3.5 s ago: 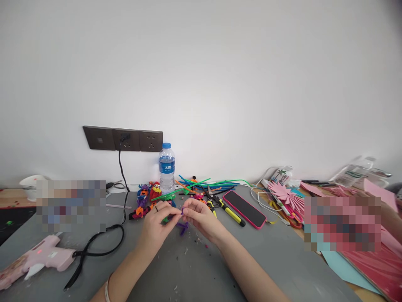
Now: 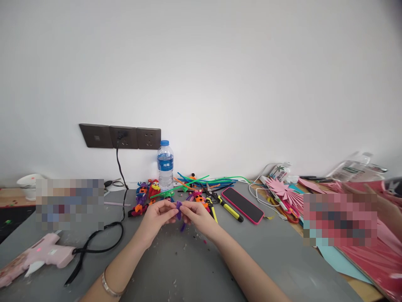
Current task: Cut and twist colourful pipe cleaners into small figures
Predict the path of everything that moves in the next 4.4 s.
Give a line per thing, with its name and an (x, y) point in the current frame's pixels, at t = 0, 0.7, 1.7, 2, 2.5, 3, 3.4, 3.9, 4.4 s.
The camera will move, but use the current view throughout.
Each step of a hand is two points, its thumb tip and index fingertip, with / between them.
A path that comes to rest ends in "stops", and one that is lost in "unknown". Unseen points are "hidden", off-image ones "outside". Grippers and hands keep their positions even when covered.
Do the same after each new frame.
short purple pipe cleaner piece: (178, 206) (178, 215) hidden hidden hidden (186, 233) (177, 209) (177, 205) (175, 204)
short purple pipe cleaner piece: (180, 211) (176, 226) (191, 257) stops
long purple pipe cleaner: hidden hidden (180, 219) (180, 219) (193, 201) (201, 195) (197, 198) (195, 201) (194, 204)
left hand: (180, 210)/(176, 210) (183, 219)/(179, 216) (174, 225)/(174, 226) (170, 220)/(173, 225) (176, 214)/(179, 218) (183, 228)/(188, 231) (176, 205)/(178, 208) (177, 206)/(175, 205) (175, 205)/(174, 203)
right hand: (180, 206)/(181, 218) (187, 206)/(176, 204) (184, 212)/(181, 215) (184, 208)/(179, 212) (187, 197)/(184, 202) (194, 191)/(190, 193) (188, 197)/(190, 199) (183, 202)/(187, 205) (181, 204)/(185, 207)

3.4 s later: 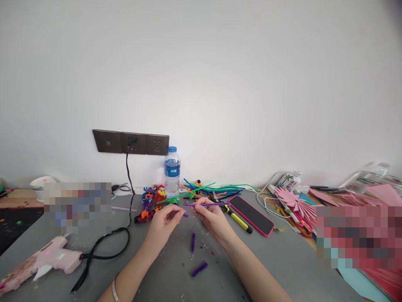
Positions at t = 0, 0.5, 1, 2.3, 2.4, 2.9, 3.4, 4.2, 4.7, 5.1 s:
short purple pipe cleaner piece: (184, 216) (185, 210) (184, 210) (180, 206) (180, 207) (182, 210) (184, 208) (206, 236) stops
long purple pipe cleaner: (205, 205) (202, 208) (202, 211) (199, 210) (199, 211) (199, 210) (199, 207) (198, 215) (196, 205) (194, 206)
left hand: (183, 211)/(184, 215) (184, 213)/(182, 211) (182, 212)/(180, 209) (180, 207)/(178, 207) (181, 207)/(178, 208) (183, 210)/(181, 211) (183, 208)/(179, 208) (188, 211)/(184, 218) (191, 215)/(185, 225) (191, 217)/(186, 230)
right hand: (196, 204)/(197, 206) (191, 209)/(194, 211) (188, 210)/(192, 214) (189, 211)/(189, 213) (189, 212)/(189, 213) (190, 214)/(190, 218) (190, 211)/(190, 215) (186, 217)/(190, 218) (192, 210)/(193, 209) (193, 209)/(197, 206)

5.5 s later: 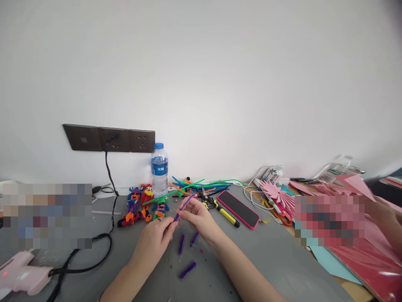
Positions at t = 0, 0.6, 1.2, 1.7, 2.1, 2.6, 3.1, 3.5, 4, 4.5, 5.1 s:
long purple pipe cleaner: (183, 208) (181, 208) (175, 216) (174, 216) (174, 214) (173, 213) (173, 215) (175, 220) (179, 229) (181, 226) (179, 225)
left hand: (175, 222)/(174, 235) (174, 216)/(176, 216) (173, 213)/(171, 213) (170, 209)/(167, 213) (172, 211)/(170, 214) (170, 209)/(166, 214) (174, 214)/(171, 217) (184, 225)/(178, 228) (185, 233)/(179, 237) (183, 225)/(187, 234) (183, 231)/(179, 242)
right hand: (178, 212)/(181, 208) (180, 208)/(182, 208) (177, 218)/(176, 224) (177, 216)/(176, 220) (179, 213)/(182, 211) (178, 212)/(182, 209) (180, 210)/(186, 209) (176, 218)/(175, 210) (178, 223)/(178, 222) (180, 216)/(182, 215) (180, 219)/(182, 217)

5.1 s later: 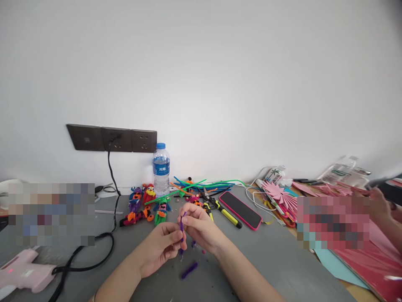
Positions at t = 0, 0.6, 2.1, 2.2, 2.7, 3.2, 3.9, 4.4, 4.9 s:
long purple pipe cleaner: (182, 225) (180, 219) (179, 217) (179, 218) (174, 214) (171, 211) (174, 213) (176, 218) (177, 219)
left hand: (186, 231)/(181, 242) (184, 221)/(184, 226) (179, 216)/(181, 227) (179, 217)/(182, 229) (178, 214)/(178, 222) (174, 214)/(177, 219) (173, 216)/(180, 221) (176, 219)/(183, 223) (176, 219)/(182, 220)
right hand: (182, 219)/(184, 217) (182, 210)/(184, 210) (183, 212)/(181, 217) (184, 213)/(183, 219) (186, 207)/(183, 209) (181, 211)/(175, 209) (177, 216)/(175, 213) (178, 220)/(179, 219) (179, 216)/(179, 219)

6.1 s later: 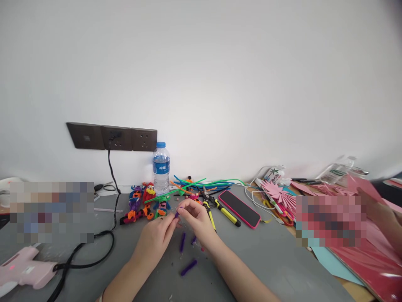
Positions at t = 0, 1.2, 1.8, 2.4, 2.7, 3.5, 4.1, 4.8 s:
short purple pipe cleaner piece: (194, 240) (194, 240) (194, 240) (194, 240) (194, 240) (196, 236) (188, 216) (178, 224)
short purple pipe cleaner piece: (182, 242) (182, 242) (183, 231) (176, 211) (175, 215) (178, 222) (179, 221) (176, 224)
long purple pipe cleaner: (177, 216) (173, 209) (177, 231) (174, 213) (173, 212) (176, 220) (176, 219) (174, 225)
left hand: (176, 219)/(180, 224) (171, 210)/(169, 209) (173, 213)/(172, 213) (172, 209)/(171, 208) (175, 212)/(172, 205) (180, 218)/(179, 214) (181, 218)/(180, 216) (180, 216)/(178, 218)
right hand: (179, 209)/(181, 212) (177, 215)/(179, 217) (186, 231)/(175, 227) (177, 215)/(179, 211) (175, 217)/(178, 214) (203, 235)/(194, 234) (186, 217)/(190, 220) (176, 222)/(182, 224)

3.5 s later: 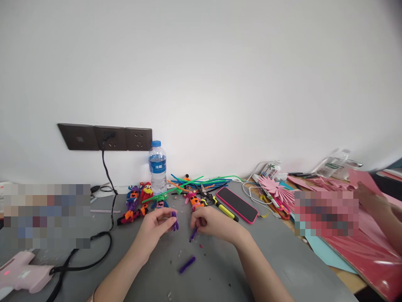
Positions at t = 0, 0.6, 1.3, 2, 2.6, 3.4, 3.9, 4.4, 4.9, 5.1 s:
short purple pipe cleaner piece: (193, 233) (184, 215) (175, 223) (169, 218) (164, 209) (174, 220) stops
short purple pipe cleaner piece: (175, 221) (176, 220) (173, 223) (168, 217) (163, 210) (171, 221) stops
short purple pipe cleaner piece: (187, 264) (187, 264) (187, 264) (187, 264) (187, 264) (181, 209) (176, 219) stops
long purple pipe cleaner: (173, 219) (173, 218) (171, 224) (166, 219) (161, 212) (169, 222) stops
left hand: (177, 217)/(176, 212) (178, 216)/(177, 214) (177, 214)/(175, 217) (171, 208)/(168, 214) (162, 203)/(160, 203) (174, 212)/(175, 210) (176, 213)/(176, 213) (177, 214)/(179, 213) stops
right hand: (201, 232)/(192, 231) (183, 216)/(187, 218) (173, 220)/(179, 222) (173, 224)/(171, 227) (180, 220)/(188, 224) (177, 212)/(183, 214) (174, 214)/(180, 219) (174, 215)/(179, 215) (175, 215)/(180, 217) (178, 207)/(184, 219)

